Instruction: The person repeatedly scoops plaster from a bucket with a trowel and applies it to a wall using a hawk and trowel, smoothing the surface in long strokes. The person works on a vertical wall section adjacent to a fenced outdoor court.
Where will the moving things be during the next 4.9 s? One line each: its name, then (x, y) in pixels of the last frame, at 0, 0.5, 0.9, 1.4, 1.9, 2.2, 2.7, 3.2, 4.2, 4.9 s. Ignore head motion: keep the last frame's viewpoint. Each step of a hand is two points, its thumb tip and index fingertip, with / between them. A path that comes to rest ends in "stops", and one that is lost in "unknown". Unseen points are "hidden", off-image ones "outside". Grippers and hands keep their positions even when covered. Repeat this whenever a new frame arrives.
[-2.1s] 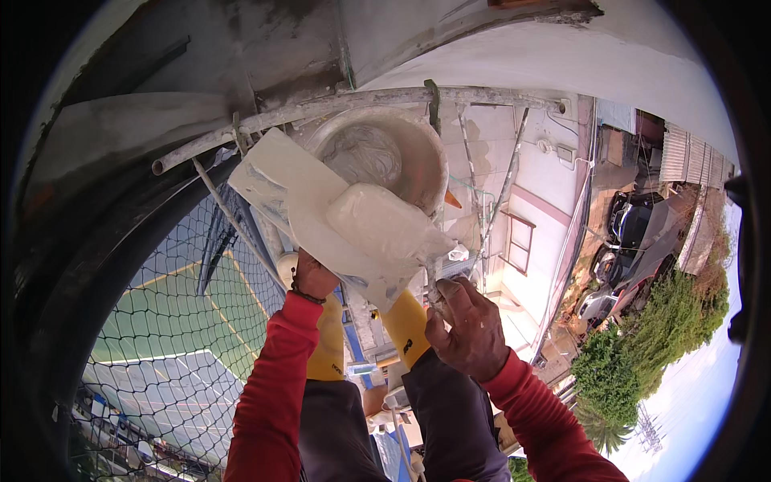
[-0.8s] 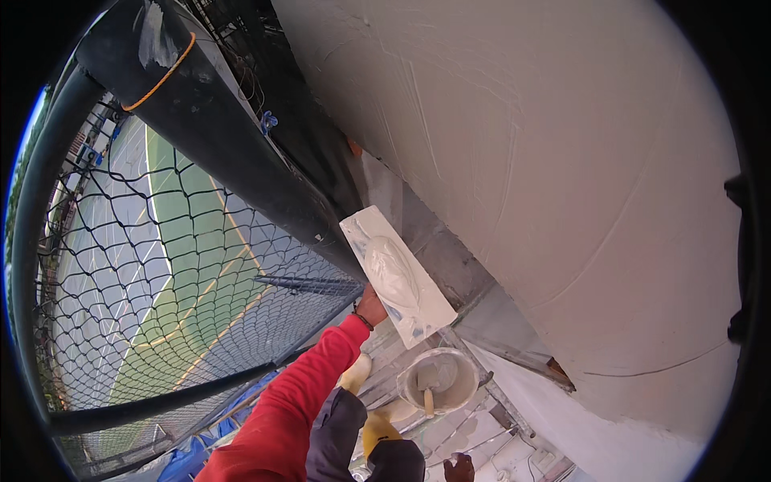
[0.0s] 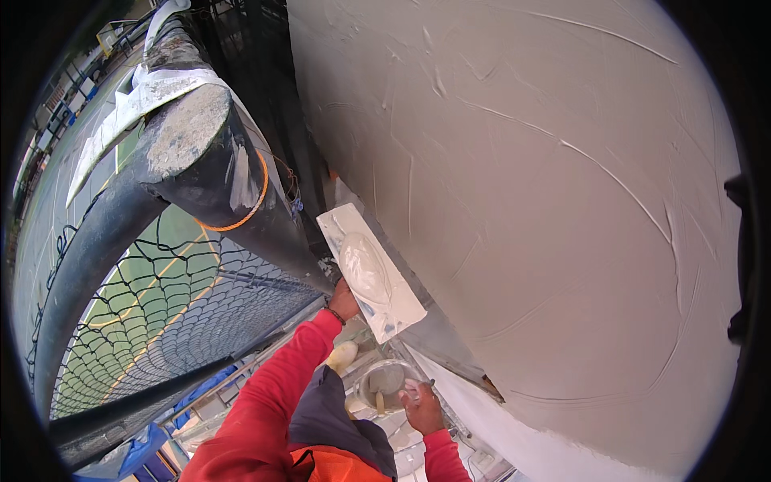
large rectangular plastering trowel: (371, 271) (356, 234) (349, 215) (348, 214) (351, 192) (350, 164) (366, 108) (424, 49) (345, 374) (362, 400)
small wooden-handled scoop trowel: (378, 387) (378, 387) (378, 387) (378, 387) (378, 387) (378, 387) (378, 387) (380, 384) (384, 378) (382, 422)
left hand: (363, 282)/(370, 264) (353, 238)/(352, 224) (348, 219)/(344, 210) (346, 218)/(345, 212) (345, 196)/(349, 188) (346, 165)/(347, 164) (356, 117)/(349, 115) (405, 53)/(420, 45) (337, 380)/(344, 375) (358, 399)/(362, 399)
right hand: (401, 393)/(408, 381) (434, 444)/(443, 436) (426, 471)/(433, 465) (429, 468)/(435, 464) (433, 466)/(438, 463) (435, 454)/(439, 451) (438, 437)/(444, 432) (441, 430)/(451, 427) (373, 404)/(383, 402) (364, 448)/(371, 444)

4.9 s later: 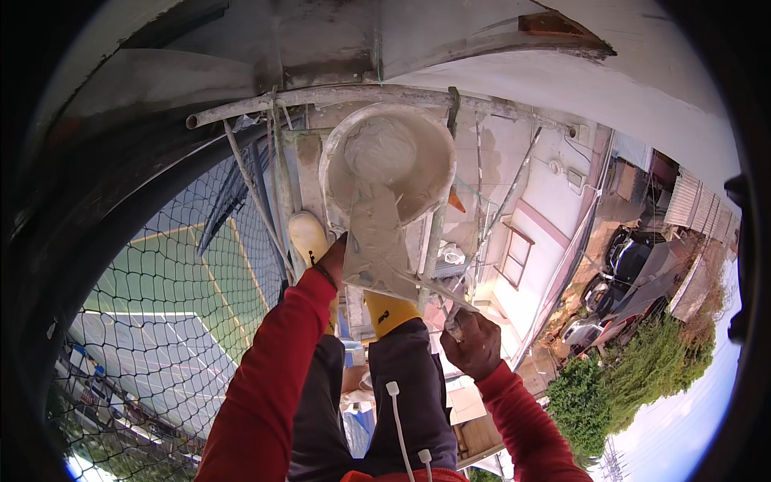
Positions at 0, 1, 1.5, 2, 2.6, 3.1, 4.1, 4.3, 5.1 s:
large rectangular plastering trowel: (377, 241) (297, 153) (377, 233) (368, 235) (296, 192) (345, 215) (376, 243) (382, 248) (291, 186)
small wooden-handled scoop trowel: (428, 287) (378, 153) (464, 187) (417, 202) (380, 188) (408, 177) (453, 196) (446, 199) (377, 190)
plaster-coated orange bucket: (388, 165) (388, 165) (430, 186) (419, 182) (384, 175) (406, 173) (424, 188) (419, 188) (391, 175)
left hand: (367, 251)/(377, 236) (270, 154)/(291, 144) (334, 222)/(365, 211) (336, 237)/(365, 228) (279, 208)/(292, 190) (306, 207)/(336, 201) unknown
right hand: (447, 328)/(452, 312) (386, 195)/(394, 182) (453, 214)/(460, 198) (424, 221)/(431, 207) (418, 226)/(425, 217) (423, 226)/(426, 205) (451, 215)/(455, 199) (445, 213)/(448, 202) (413, 228)/(420, 214)

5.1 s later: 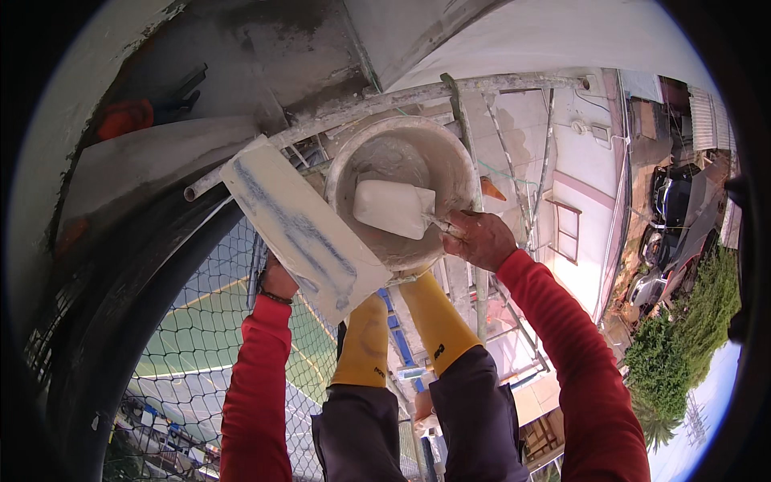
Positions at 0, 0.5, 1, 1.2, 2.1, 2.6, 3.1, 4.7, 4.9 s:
large rectangular plastering trowel: (304, 228) (331, 238) (394, 247) (382, 251) (279, 298) (70, 379) (41, 322) (32, 282) (25, 283)
small wooden-handled scoop trowel: (395, 208) (429, 249) (403, 288) (392, 296) (382, 315) (375, 325) stops
left hand: (276, 254)/(297, 234) (311, 256)/(331, 240) (376, 262)/(393, 244) (356, 258)/(375, 242) (256, 337)/(279, 292) (91, 409)/(64, 364) (44, 335)/(45, 319) (33, 289)/(35, 282) (28, 299)/(34, 293)
right hand: (445, 240)/(450, 221) (484, 303)/(490, 282) (428, 375)/(444, 349) (432, 372)/(444, 349) (433, 292)/(431, 259) (586, 354)/(594, 310) (625, 336)/(626, 286) unknown

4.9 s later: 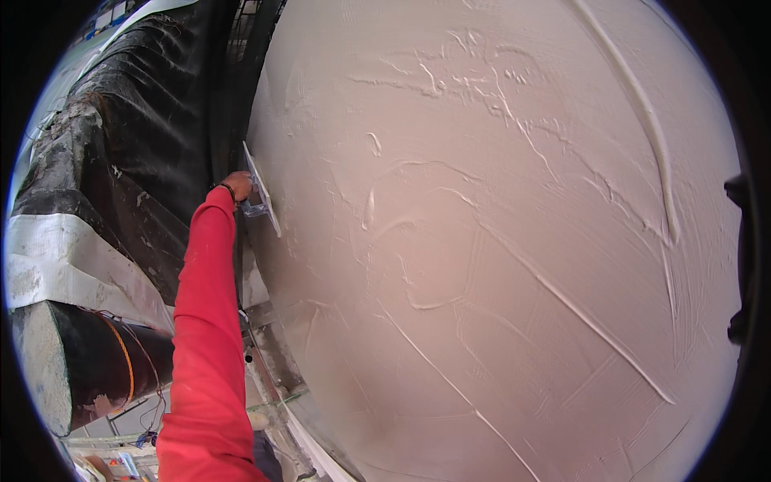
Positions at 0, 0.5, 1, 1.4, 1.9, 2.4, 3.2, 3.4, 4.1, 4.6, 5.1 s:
large rectangular plastering trowel: (261, 190) (318, 109) (237, 357) (282, 472) outside (292, 470) (245, 253) (251, 226) (295, 166) (326, 104) (248, 185)
left hand: (249, 189)/(248, 190) (296, 109)/(297, 106) (262, 386)/(268, 362) outside/(294, 474) outside unknown

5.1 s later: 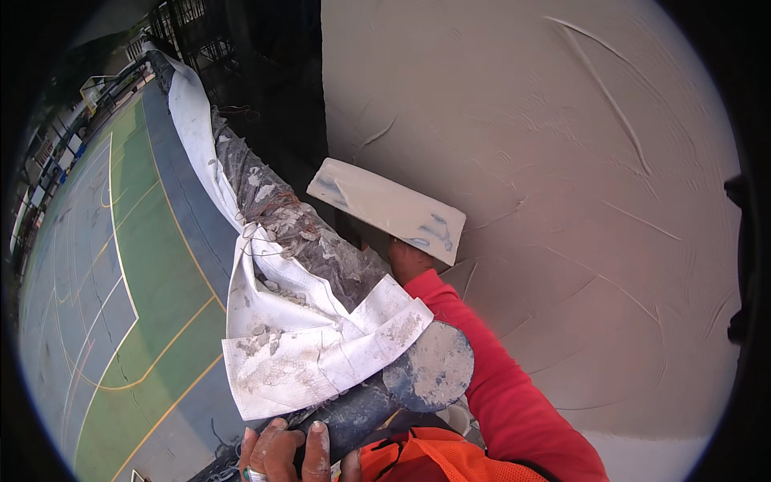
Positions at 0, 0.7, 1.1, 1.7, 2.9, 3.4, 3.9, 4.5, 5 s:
large rectangular plastering trowel: (388, 210) (356, 175) (355, 213) (364, 186) (422, 274) (388, 244) (435, 234) (633, 255) (451, 316)
left hand: (347, 450)/(321, 424) (360, 448)/(314, 421) (372, 436)/(319, 413) (360, 440)/(309, 418) (365, 443)/(297, 411) (347, 439)/(289, 409) (340, 442)/(297, 411) (342, 443)/(302, 415) (358, 434)/(308, 400)
right hand: (391, 244)/(393, 228) (343, 200)/(348, 189) (350, 234)/(354, 228) (354, 202)/(359, 201) (415, 295)/(422, 289) (379, 261)/(384, 257) (422, 257)/(430, 256) (578, 290)/(580, 287) (450, 330)/(452, 319)

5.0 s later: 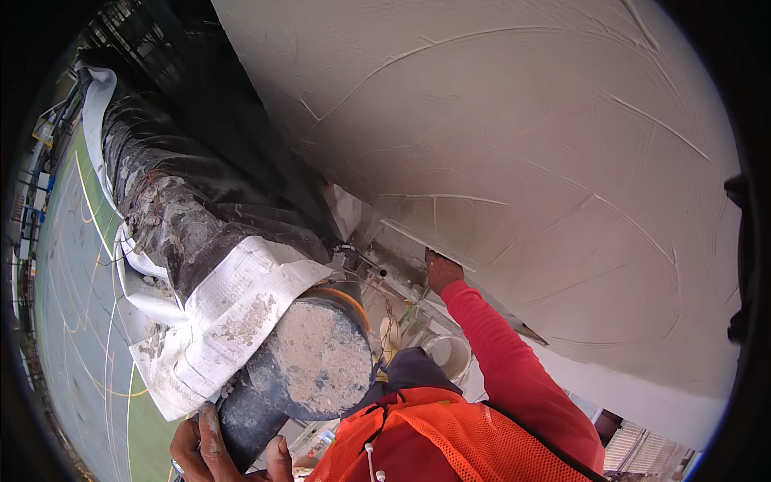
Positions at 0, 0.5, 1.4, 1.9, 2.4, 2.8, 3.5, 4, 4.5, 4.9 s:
large rectangular plastering trowel: (428, 247) (421, 177) (461, 124) (329, 192) (298, 163) (292, 134) (316, 162) (290, 118) (294, 118) (303, 148)
left hand: (277, 432)/(211, 402) (270, 437)/(206, 414) (272, 443)/(206, 419) (293, 435)/(201, 421) (275, 445)/(199, 432) (265, 448)/(209, 439) (260, 445)/(205, 435) (298, 441)/(207, 430) (302, 435)/(206, 423) (307, 438)/(206, 426)
right hand: (429, 262)/(430, 249) (420, 207)/(423, 201) (489, 189)/(493, 153) (341, 221)/(334, 202) (300, 182)/(301, 174) (287, 158)/(290, 146) (310, 179)/(315, 173) (285, 142)/(288, 136) (288, 147)/(294, 141) (302, 170)/(306, 163)

